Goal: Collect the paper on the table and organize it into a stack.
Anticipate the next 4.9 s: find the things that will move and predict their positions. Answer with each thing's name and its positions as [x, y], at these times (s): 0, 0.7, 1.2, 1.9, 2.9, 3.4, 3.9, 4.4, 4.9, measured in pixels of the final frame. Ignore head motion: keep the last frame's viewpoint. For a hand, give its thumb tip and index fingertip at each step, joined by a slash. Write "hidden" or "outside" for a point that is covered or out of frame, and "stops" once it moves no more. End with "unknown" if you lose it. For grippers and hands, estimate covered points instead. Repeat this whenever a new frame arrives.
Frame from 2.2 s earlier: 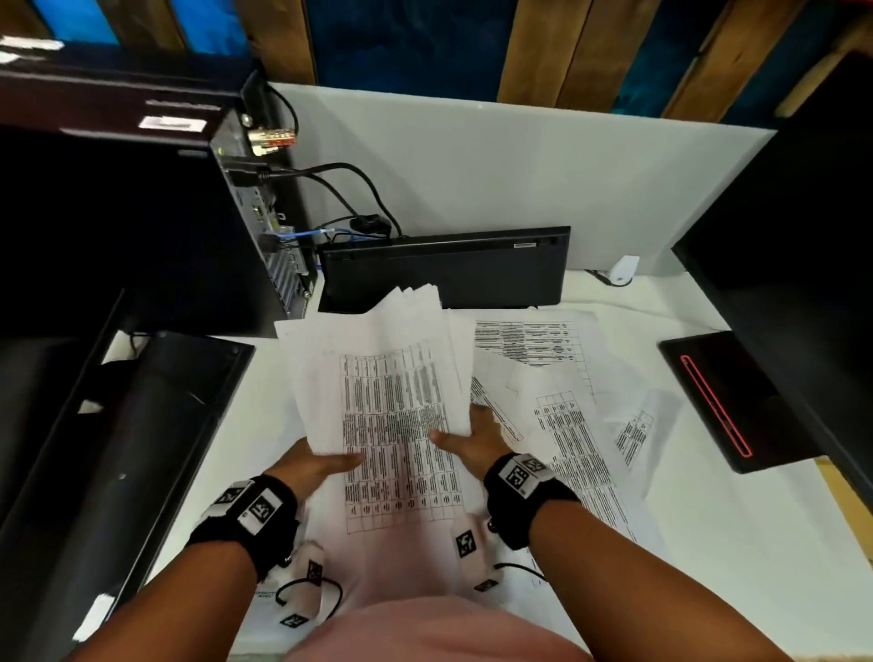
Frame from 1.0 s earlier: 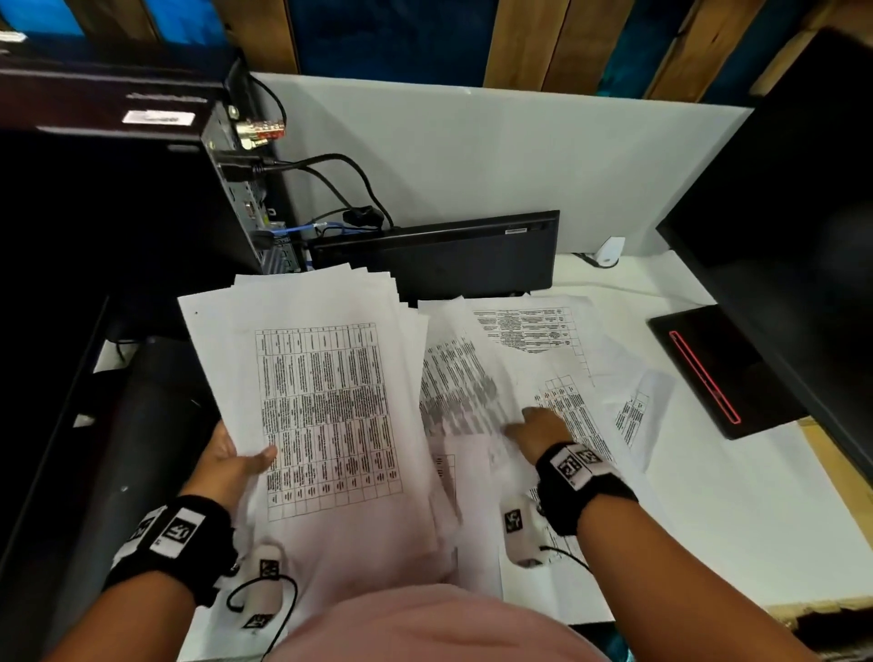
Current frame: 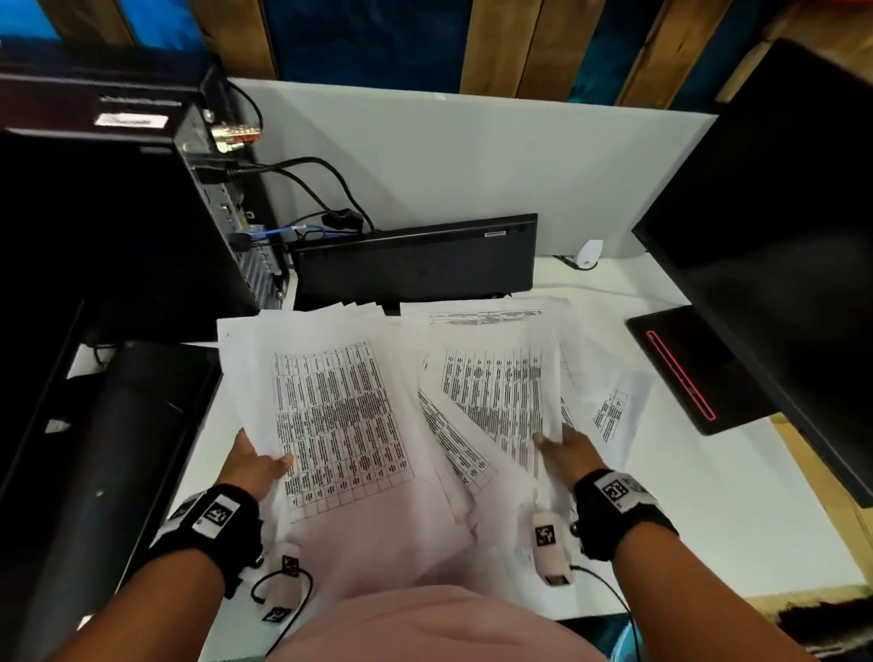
stack of printed papers: [341, 434] [344, 436] [370, 444] [325, 425] [356, 403] [380, 427] [453, 402] [450, 428] [445, 434]
printed paper sheet: [491, 403] [460, 421] hidden hidden hidden hidden hidden hidden hidden
printed paper sheet: hidden [490, 397] [490, 397] [475, 394] [460, 406] [475, 402] hidden hidden hidden
left hand: [289, 457]/[259, 439] [296, 464]/[260, 438] [324, 463]/[287, 449] [292, 464]/[285, 446] [310, 399]/[305, 388] [327, 424]/[323, 411] [314, 423]/[313, 406] [384, 435]/[369, 440] [356, 453]/[366, 445]
right hand: [529, 434]/[540, 433] [456, 418]/[474, 420] [447, 414]/[455, 435] [426, 432]/[445, 407] [482, 390]/[478, 415] [484, 379]/[496, 419] [491, 411]/[501, 389] [501, 394]/[514, 387] [536, 423]/[535, 419]

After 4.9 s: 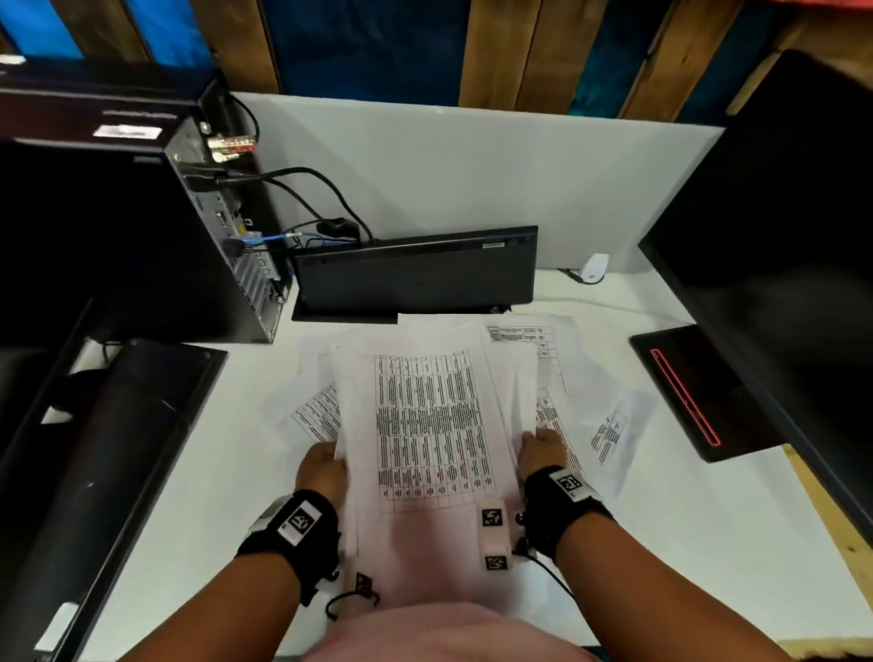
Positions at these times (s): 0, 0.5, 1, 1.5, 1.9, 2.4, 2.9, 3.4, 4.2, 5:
stack of printed papers: [431, 445] [431, 443] [439, 418] [357, 453] [355, 449] [341, 475] [363, 459] [361, 459] [366, 448] [362, 451]
printed paper sheet: [557, 430] [557, 430] [557, 430] [509, 450] [518, 399] [387, 438] hidden hidden hidden hidden
printed paper sheet: [608, 433] [608, 433] [608, 433] [608, 433] [608, 433] [608, 433] [577, 400] [566, 299] [366, 441] [360, 446]
small bunch of printed sheets: [529, 341] [529, 341] [529, 341] [529, 341] [529, 341] [529, 341] [529, 341] [529, 341] [509, 408] [600, 271]
left hand: [339, 460]/[350, 452] [388, 461]/[373, 439] [398, 460]/[382, 412] [330, 485]/[307, 462] [322, 477]/[282, 460] [286, 428]/[281, 448] [324, 472]/[285, 461] [318, 477]/[289, 465] [332, 476]/[310, 468] [326, 477]/[307, 461]
right hand: [526, 439]/[525, 435] [482, 436]/[515, 438] [491, 457]/[485, 438] [515, 463]/[591, 431] [595, 410]/[585, 391] [446, 419]/[454, 390] [518, 396]/[590, 410] [699, 301]/[695, 287] [550, 409]/[597, 409] [640, 290]/[656, 287]

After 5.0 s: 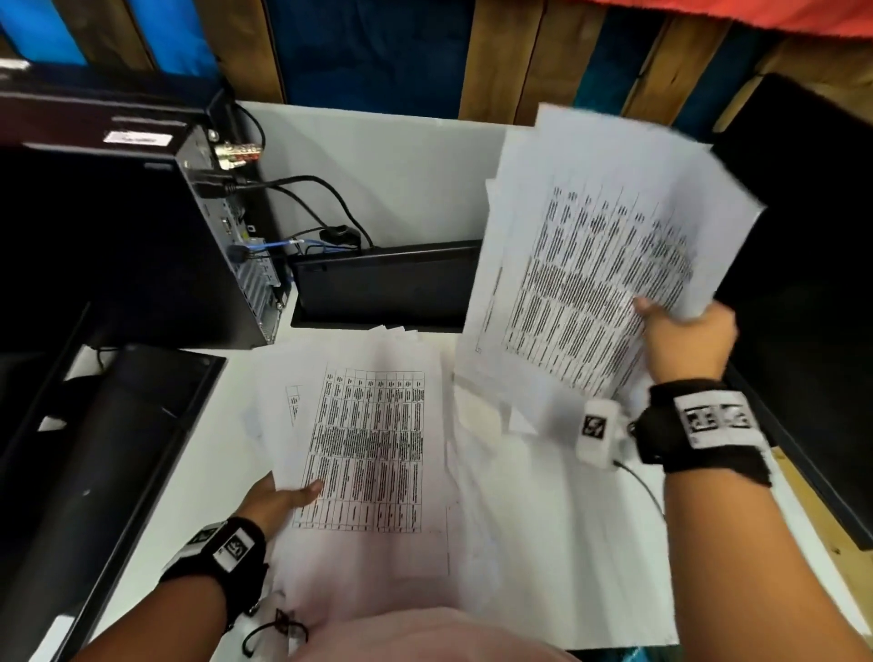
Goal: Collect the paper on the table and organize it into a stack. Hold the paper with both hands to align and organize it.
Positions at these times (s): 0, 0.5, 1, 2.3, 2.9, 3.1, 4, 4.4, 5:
stack of printed papers: [366, 456] [370, 474] [326, 465] [492, 402] [410, 425] [417, 429] [448, 335] [450, 346] [453, 321]
small bunch of printed sheets: [600, 280] [368, 469] hidden hidden hidden hidden hidden hidden hidden
left hand: [331, 483]/[310, 467] [294, 436]/[294, 451] [288, 504]/[264, 468] [348, 472]/[323, 424] [353, 456]/[332, 437] [365, 471]/[350, 442] [378, 343]/[374, 308] [406, 354]/[376, 292] [409, 331]/[386, 285]
right hand: [640, 298]/[655, 295] [434, 418]/[457, 400] [441, 452]/[471, 413] [529, 429]/[538, 420] [452, 424]/[488, 413] [438, 428]/[474, 432] [501, 354]/[528, 316] [504, 375]/[519, 338] [494, 347]/[515, 297]

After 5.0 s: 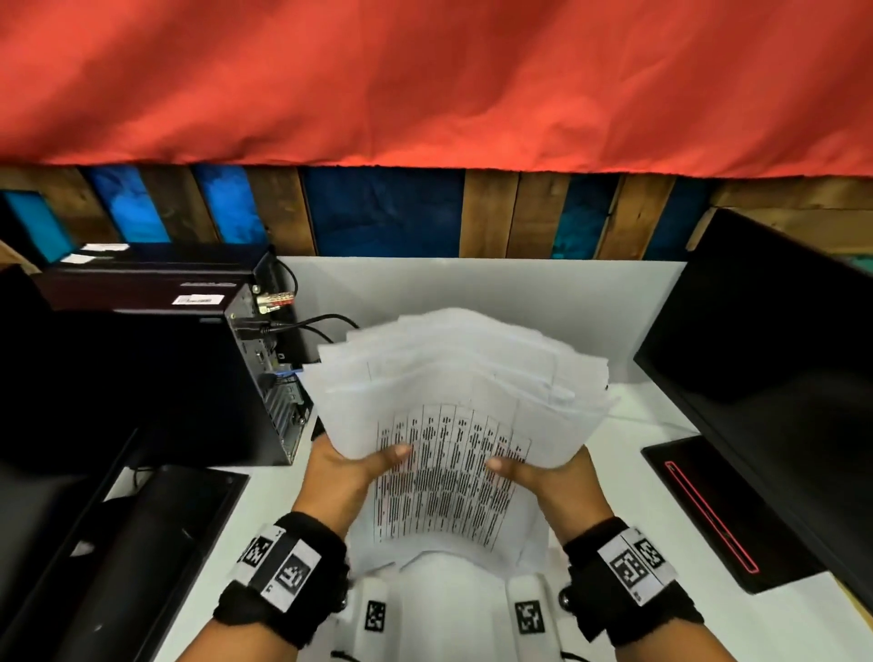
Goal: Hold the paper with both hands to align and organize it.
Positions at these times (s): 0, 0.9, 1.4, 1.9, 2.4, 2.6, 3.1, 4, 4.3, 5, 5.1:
stack of printed papers: [450, 444] [439, 474] [437, 481] [431, 489] [430, 504] [428, 508] [426, 509] stops
left hand: [410, 455]/[389, 411] [392, 478]/[373, 413] [394, 494]/[378, 427] [377, 425]/[324, 380] [336, 424]/[321, 399] [330, 431]/[327, 415] [344, 434]/[328, 421] [323, 412]/[328, 416] [311, 403]/[334, 428] [328, 434]/[343, 425] [353, 446]/[344, 428]
right hand: [489, 469]/[506, 419] [500, 448]/[535, 402] [504, 449]/[540, 420] [495, 462]/[522, 443] [490, 486]/[532, 427] [484, 482]/[556, 413] [477, 479]/[526, 412] [480, 469]/[528, 420] [477, 467]/[535, 413] [463, 478]/[500, 413] [463, 477]/[505, 411]

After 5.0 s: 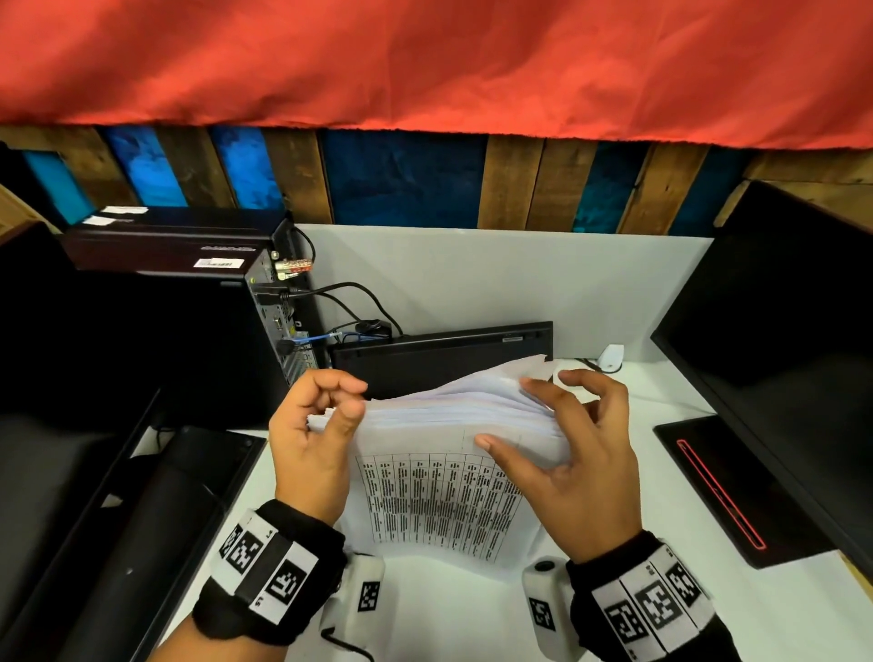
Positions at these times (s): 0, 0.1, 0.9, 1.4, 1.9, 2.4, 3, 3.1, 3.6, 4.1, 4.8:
stack of printed papers: [439, 472] [440, 471] [436, 491] [450, 418] [468, 442] [452, 401] [465, 446] [465, 428] [466, 443] [460, 433] [469, 431]
left hand: [354, 391]/[364, 387] [377, 404]/[366, 389] [386, 453]/[364, 417] [400, 437]/[387, 401] [420, 441]/[419, 412] [392, 372]/[380, 337] [416, 461]/[401, 425] [420, 440]/[406, 406] [401, 356]/[419, 354] [405, 350]/[406, 355] [395, 346]/[377, 355]
right hand: [483, 441]/[521, 379] [483, 439]/[526, 378] [506, 508]/[507, 426] [525, 415]/[530, 397] [516, 455]/[534, 426] [523, 466]/[532, 467] [512, 456]/[529, 429] [515, 434]/[535, 409] [532, 409]/[545, 374] [523, 424]/[541, 387] [538, 417]/[553, 374]

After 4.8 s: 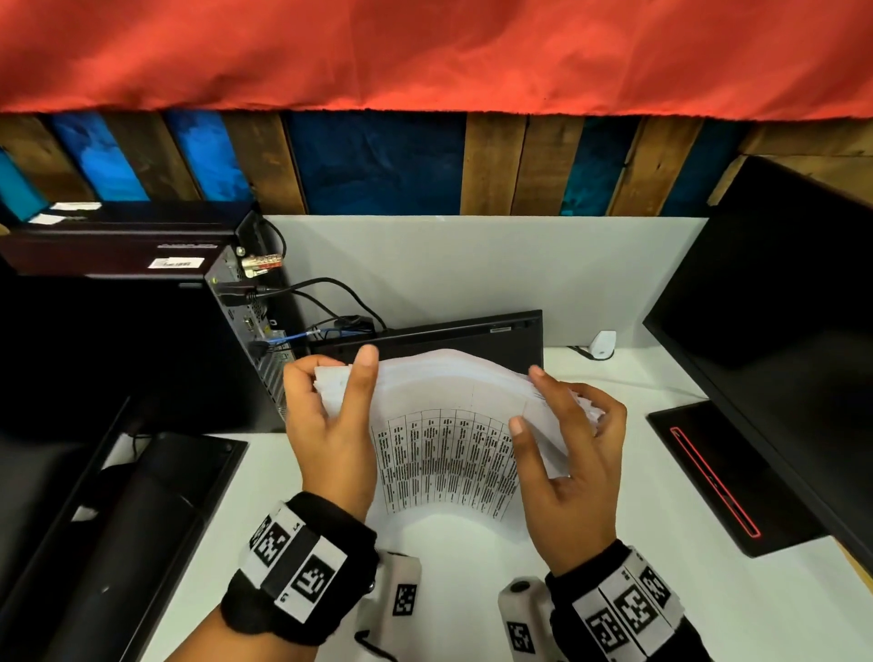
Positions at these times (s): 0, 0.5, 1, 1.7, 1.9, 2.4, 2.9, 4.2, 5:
stack of printed papers: [447, 442] [458, 443] [465, 446] [448, 441] [446, 451] [444, 456] [443, 452] [450, 418] [458, 453]
left hand: [361, 354]/[345, 363] [407, 424]/[377, 371] [434, 474]/[418, 405] [365, 373]/[371, 353] [358, 359]/[366, 363] [334, 361]/[364, 376] [357, 375]/[376, 385] [410, 394]/[395, 372] [421, 444]/[408, 402]
right hand: [523, 422]/[538, 377] [545, 414]/[555, 381] [503, 482]/[514, 425] [510, 412]/[594, 341] [500, 422]/[528, 375] [508, 432]/[544, 393] [506, 440]/[536, 400] [517, 391]/[534, 387] [500, 448]/[514, 418]

